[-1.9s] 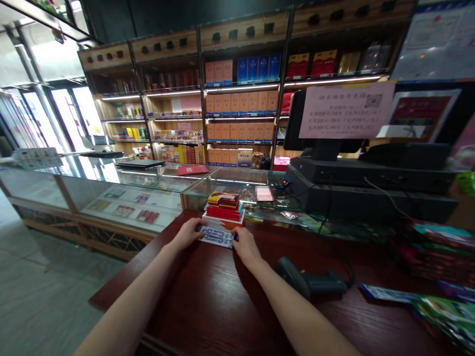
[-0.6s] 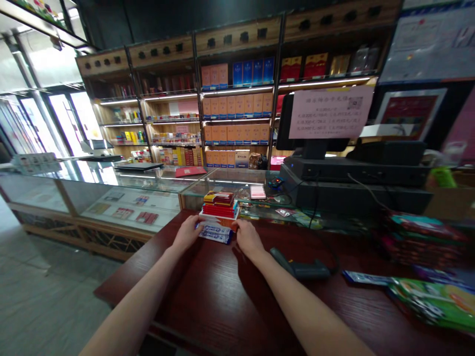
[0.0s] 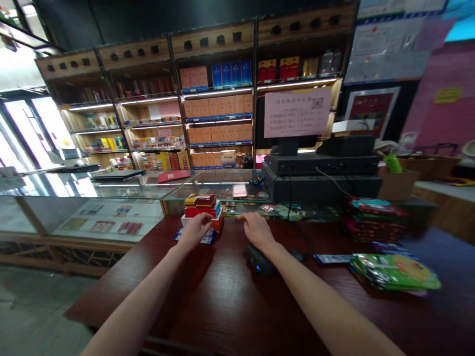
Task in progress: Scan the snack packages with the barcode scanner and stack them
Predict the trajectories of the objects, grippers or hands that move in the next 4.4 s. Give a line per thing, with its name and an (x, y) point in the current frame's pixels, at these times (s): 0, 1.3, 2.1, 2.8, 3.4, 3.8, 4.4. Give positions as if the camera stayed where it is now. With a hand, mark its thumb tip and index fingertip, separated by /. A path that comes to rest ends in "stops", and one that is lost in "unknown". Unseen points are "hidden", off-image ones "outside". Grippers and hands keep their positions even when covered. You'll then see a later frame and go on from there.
blue and white snack stick packet: (335, 259) (335, 259) (342, 257) (341, 252) (326, 238) (305, 230) (272, 223)
left hand: (210, 223)/(212, 220) (304, 235)/(308, 232) (338, 266)/(337, 251) (329, 257)/(333, 243) (312, 233)/(320, 227) (290, 226)/(298, 221) (254, 222)/(261, 216)
right hand: (247, 222)/(239, 221) (336, 237)/(325, 236) (363, 245)/(351, 246) (361, 243)/(349, 244) (340, 250)/(329, 236) (321, 239)/(313, 228) (287, 229)/(282, 223)

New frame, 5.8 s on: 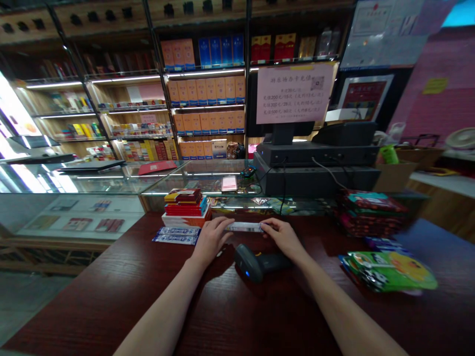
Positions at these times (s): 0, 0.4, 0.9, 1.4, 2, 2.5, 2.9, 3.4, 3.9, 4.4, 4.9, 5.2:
blue and white snack stick packet: (244, 227) (241, 230) (235, 230) (231, 229) (228, 227) (228, 227) (228, 227) (228, 226) (229, 228) (234, 229) stops
black barcode scanner: (258, 263) (258, 263) (258, 263) (255, 261) (257, 246) (267, 247) (269, 247) (264, 253) (257, 258) stops
left hand: (230, 233)/(234, 221) (226, 233)/(229, 225) (222, 233)/(226, 224) (219, 232)/(223, 223) (217, 231)/(220, 222) (217, 232)/(220, 223) (216, 232)/(219, 223) (216, 232)/(220, 223) (218, 232)/(221, 223) (222, 235)/(226, 226) (225, 237)/(229, 229) (225, 238)/(230, 228)
right hand: (262, 225)/(259, 226) (263, 230)/(260, 226) (267, 252)/(257, 235) (275, 276)/(253, 244) (276, 259)/(256, 228) (286, 261)/(263, 229) (288, 261)/(265, 230) (281, 266)/(259, 234) (271, 273)/(252, 239) (262, 230)/(256, 224) (257, 230)/(255, 230) (259, 228)/(258, 229)

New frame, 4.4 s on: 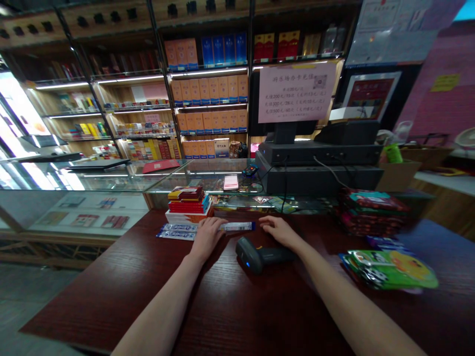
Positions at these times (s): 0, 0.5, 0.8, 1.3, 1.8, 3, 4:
blue and white snack stick packet: (235, 226) (238, 229) (239, 228) (239, 223) (212, 227) (176, 234) (176, 233)
left hand: (223, 232)/(227, 223) (226, 233)/(230, 226) (227, 235)/(231, 225) (225, 224)/(230, 222) (199, 227)/(204, 221) (166, 236)/(171, 230) (165, 238)/(171, 226)
right hand: (263, 227)/(257, 222) (258, 228)/(256, 227) (260, 226)/(258, 226) (257, 226)/(258, 223) (233, 230)/(233, 226) (197, 240)/(192, 234) (200, 237)/(194, 232)

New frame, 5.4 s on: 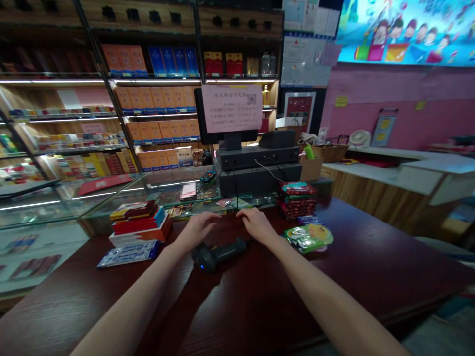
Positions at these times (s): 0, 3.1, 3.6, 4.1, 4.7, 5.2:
red and teal snack packet: (298, 188) (271, 191) (263, 192) (261, 192) (261, 190) (252, 191)
stack of dark red snack packets: (298, 205) (273, 207) (266, 207) (261, 207) stops
left hand: (213, 224)/(221, 219) (256, 193)/(268, 199) (247, 194)/(262, 201) (245, 194)/(239, 189) (254, 197)/(253, 192) (246, 213)/(245, 191)

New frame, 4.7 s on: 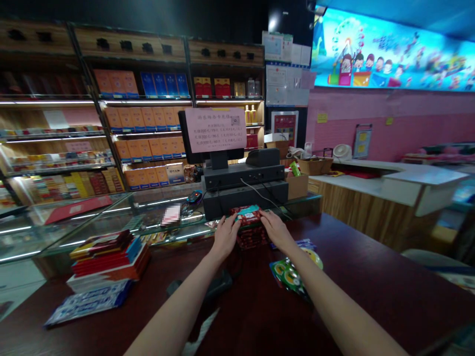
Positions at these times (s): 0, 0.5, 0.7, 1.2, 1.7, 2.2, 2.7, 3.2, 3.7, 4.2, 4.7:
black barcode scanner: (213, 286) (213, 286) (213, 286) (213, 286) (213, 286) (213, 286) (213, 286) (213, 286) (213, 286) (206, 297) (201, 293)
red and teal snack packet: (248, 213) (237, 214) (223, 217) (183, 241) (181, 249) (183, 254) (188, 254) (183, 258) (176, 255) (164, 252) (160, 252)
left hand: (239, 222)/(239, 216) (231, 240)/(229, 215) (210, 241)/(211, 217) (157, 263)/(167, 244) (161, 263)/(166, 255) (166, 259)/(160, 243) (178, 270)/(179, 245) (174, 274)/(176, 246) (167, 273)/(166, 246) (158, 270)/(153, 244) (156, 270)/(149, 244)
right hand: (262, 217)/(257, 211) (260, 230)/(249, 212) (248, 234)/(235, 214) (203, 250)/(190, 237) (196, 252)/(191, 248) (193, 247)/(191, 248) (199, 239)/(200, 240) (196, 241)/(198, 243) (194, 247)/(199, 235) (204, 322)/(187, 278) (200, 308)/(180, 273)

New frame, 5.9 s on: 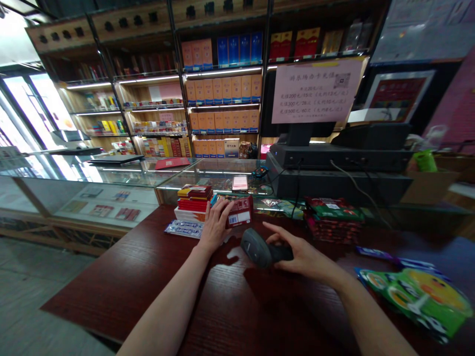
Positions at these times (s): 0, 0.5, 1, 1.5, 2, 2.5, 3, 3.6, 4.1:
black barcode scanner: (264, 250) (261, 258) stops
red and teal snack packet: (237, 212) (236, 210) (244, 214) (259, 221) (261, 218) (258, 218) (259, 217) (249, 216) (237, 220)
left hand: (232, 224)/(232, 203) (233, 224)/(232, 202) (238, 226)/(238, 206) (248, 231)/(251, 215) (243, 226)/(235, 200) (245, 223)/(243, 215) (241, 221)/(237, 220) (230, 221)/(231, 222) (222, 221)/(223, 220)
right hand: (276, 266)/(261, 225) (275, 274)/(257, 234) (275, 229)/(272, 215) (271, 227)/(271, 214) (274, 222)/(275, 216) (275, 226)/(273, 219) (280, 227)/(271, 219) (258, 232)/(262, 215) (246, 223)/(246, 219)

